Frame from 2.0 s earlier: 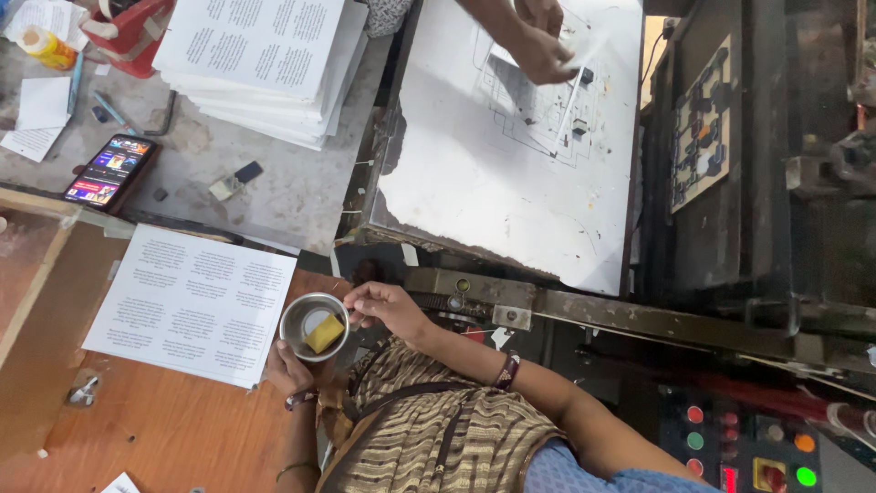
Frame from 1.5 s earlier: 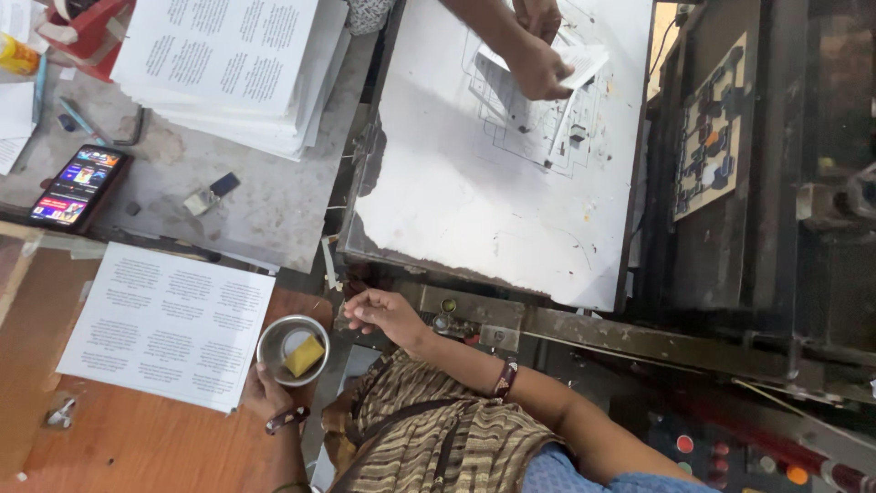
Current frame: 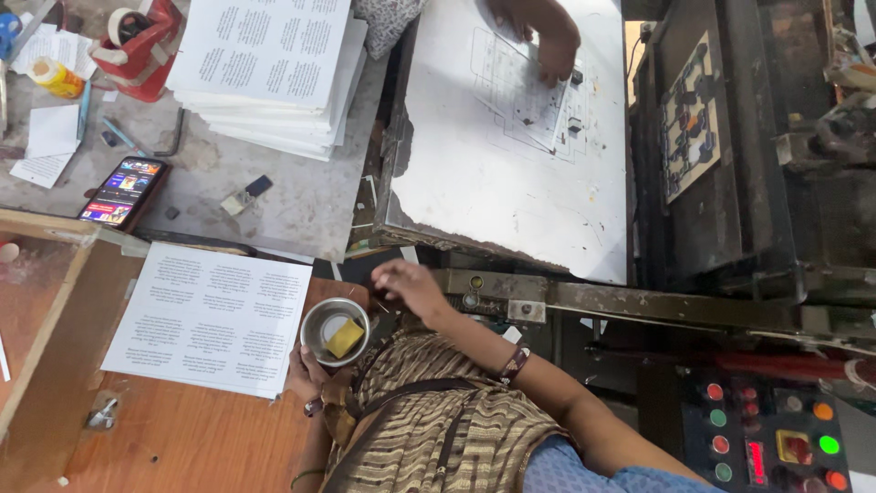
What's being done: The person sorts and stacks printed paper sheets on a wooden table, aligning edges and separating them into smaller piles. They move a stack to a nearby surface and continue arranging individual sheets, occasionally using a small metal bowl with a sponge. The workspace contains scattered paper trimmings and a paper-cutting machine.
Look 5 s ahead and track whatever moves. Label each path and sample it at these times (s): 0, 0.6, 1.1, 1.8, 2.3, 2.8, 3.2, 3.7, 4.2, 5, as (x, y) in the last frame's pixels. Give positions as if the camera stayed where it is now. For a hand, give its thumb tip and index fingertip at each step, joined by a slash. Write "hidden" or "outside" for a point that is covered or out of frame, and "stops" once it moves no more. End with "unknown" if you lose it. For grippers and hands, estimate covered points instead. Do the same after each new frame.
bunch of printed cards: outside outside outside outside outside outside outside outside outside (156, 492)
left hand: (307, 345)/(305, 339) (304, 347)/(301, 342) (303, 347)/(301, 342) (309, 342)/(307, 339) (313, 340)/(311, 338) (316, 340)/(314, 338) (322, 332)/(322, 328) (318, 336)/(311, 332) (206, 458)/outside (193, 449)/outside
right hand: (385, 276)/(379, 275) (418, 244)/(414, 234) (418, 244)/(414, 235) (425, 238)/(421, 230) (427, 233)/(423, 228) (428, 230)/(424, 228) (436, 225)/(432, 218) (442, 190)/(440, 184) (338, 269)/(332, 263) (197, 470)/(197, 451)

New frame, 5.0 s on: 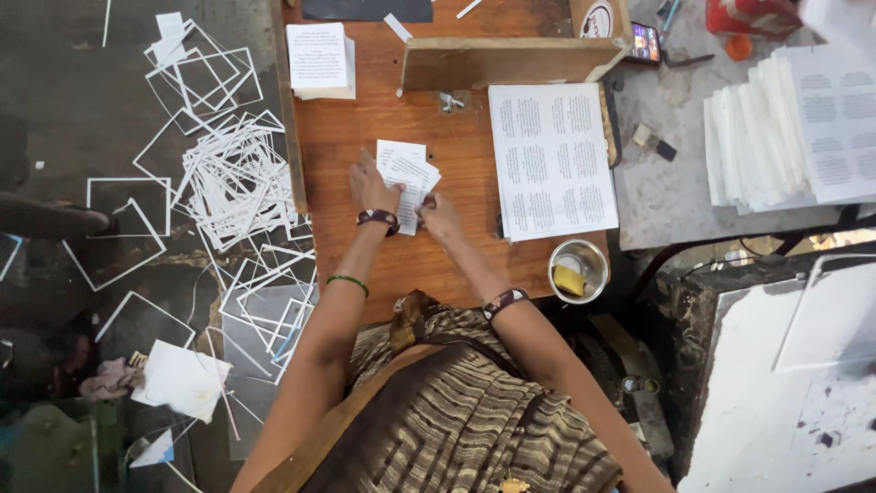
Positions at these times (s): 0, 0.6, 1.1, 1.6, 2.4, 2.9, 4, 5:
bunch of printed cards: (405, 178) (424, 179) (447, 223) (453, 225) (309, 76) (317, 51) (313, 64) (313, 64)
left hand: (408, 180)/(358, 136) (419, 197)/(416, 179) (430, 226)/(428, 190) (428, 222)/(440, 191) (305, 90)/(300, 83) (309, 60)/(301, 50) (453, 242)/(451, 232) (532, 245)/(533, 222)
right hand: (407, 195)/(413, 186) (437, 197)/(450, 180) (454, 232)/(476, 205) (464, 226)/(472, 206) (451, 249)/(457, 236) (454, 255)/(458, 242) (533, 291)/(558, 278) (586, 297)/(559, 305)

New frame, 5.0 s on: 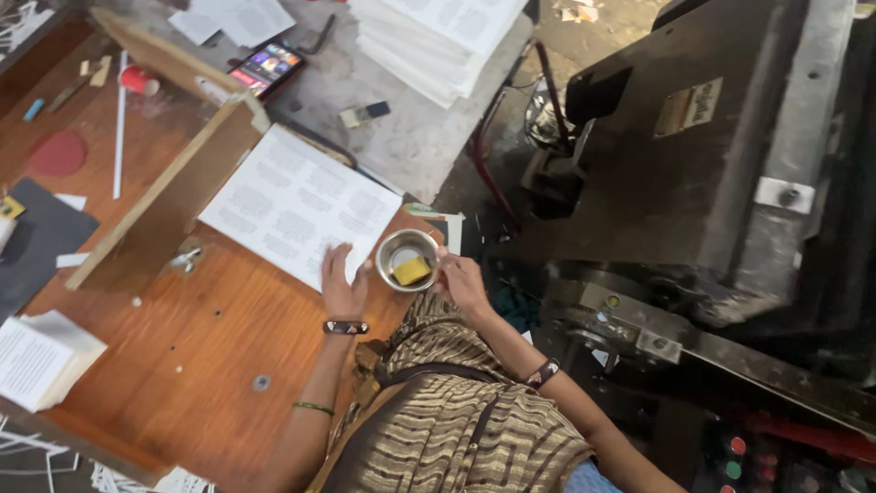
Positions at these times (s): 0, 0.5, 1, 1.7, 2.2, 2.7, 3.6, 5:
left hand: (367, 262)/(349, 246) (464, 245)/(485, 233) (507, 229)/(523, 225) (416, 245)/(420, 238) (408, 245)/(412, 238) (442, 236)/(447, 230) stops
right hand: (438, 252)/(431, 275) (494, 211)/(489, 187) outside (446, 281)/(438, 266) (481, 243)/(489, 218) (485, 259)/(490, 234) (486, 260)/(485, 236) (489, 252)/(488, 235)

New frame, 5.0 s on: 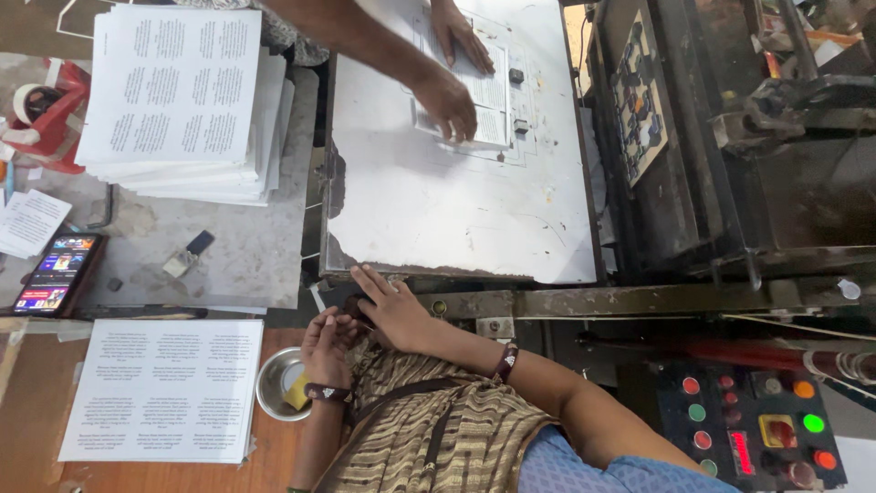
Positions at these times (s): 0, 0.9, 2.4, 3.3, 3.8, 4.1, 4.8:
small printed card: hidden hidden (484, 137) (571, 199) (458, 197) (367, 164) (373, 182)
left hand: (329, 320)/(332, 310) (333, 319)/(337, 310) (334, 339)/(336, 330) (342, 342)/(344, 334) (354, 322)/(358, 313) (342, 328)/(345, 319) (333, 330)/(336, 323)
right hand: (373, 319)/(364, 303) (382, 326)/(372, 305) (482, 162)/(491, 144) (559, 203)/(555, 194) (468, 217)/(470, 207) (373, 188)/(376, 175) (373, 214)/(364, 156)

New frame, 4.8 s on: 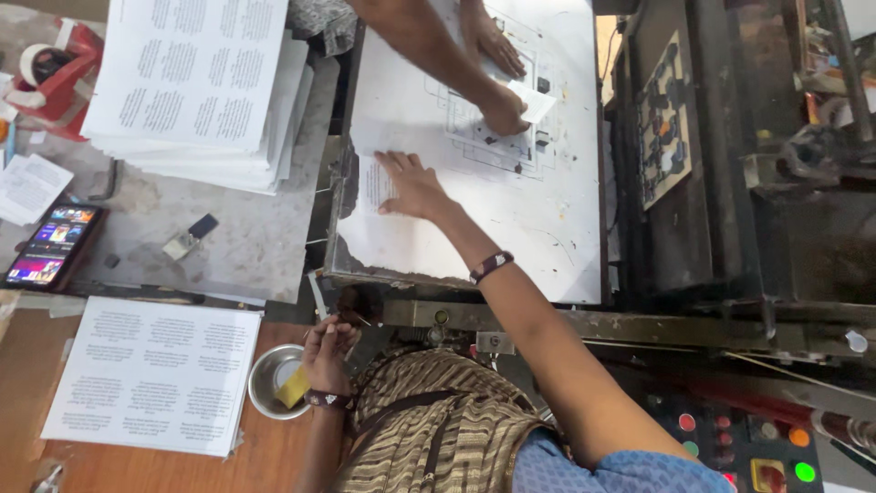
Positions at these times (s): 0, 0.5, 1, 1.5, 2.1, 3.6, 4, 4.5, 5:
small printed card: (385, 182) (391, 259) (363, 294) (331, 312) (336, 306) (255, 384) outside outside hidden
small printed card: (375, 185) (389, 264) (382, 318) (330, 318) (334, 311) hidden hidden hidden hidden
small printed card: (528, 104) (528, 104) (528, 104) (382, 141) (326, 272) hidden hidden hidden hidden
left hand: (329, 328)/(333, 320) (361, 309)/(364, 298) (365, 310)/(357, 294) (327, 327)/(316, 310) (326, 316)/(321, 299) (256, 395)/(214, 396) outside outside outside
right hand: (382, 215)/(378, 154) (388, 267)/(402, 225) (383, 295)/(377, 266) (391, 167)/(408, 140) (380, 285)/(371, 253) (258, 382)/(241, 369) (259, 387)/(239, 373) (311, 374)/(299, 362) (299, 413)/(294, 398)

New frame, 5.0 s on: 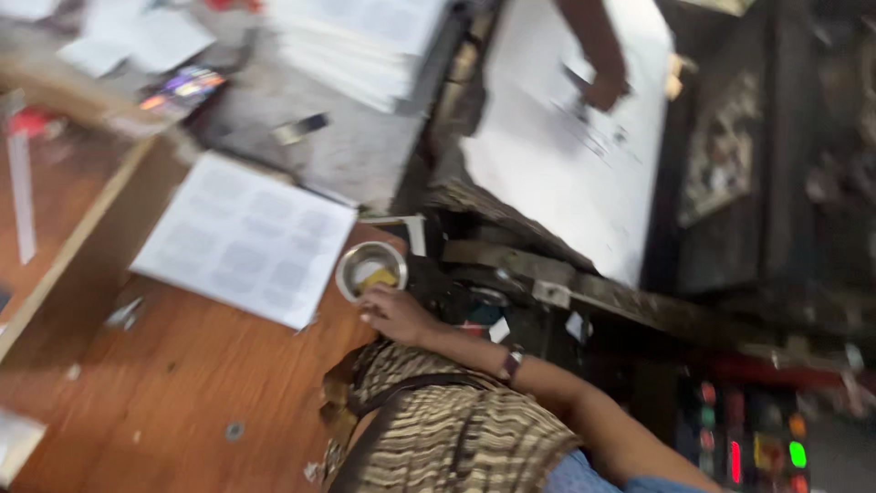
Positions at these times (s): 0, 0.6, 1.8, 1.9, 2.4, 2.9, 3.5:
left hand: (20, 412)/outside (246, 341)/(240, 338) (291, 258)/(316, 242) (293, 240)/(313, 219) (480, 231)/(461, 195) (495, 256)/(500, 246) (494, 250)/(483, 221)
right hand: (364, 317)/(359, 305) (352, 319)/(340, 289) (334, 308)/(322, 295) (347, 306)/(328, 265) (456, 225)/(451, 185) (468, 244)/(446, 251) (476, 238)/(458, 218)

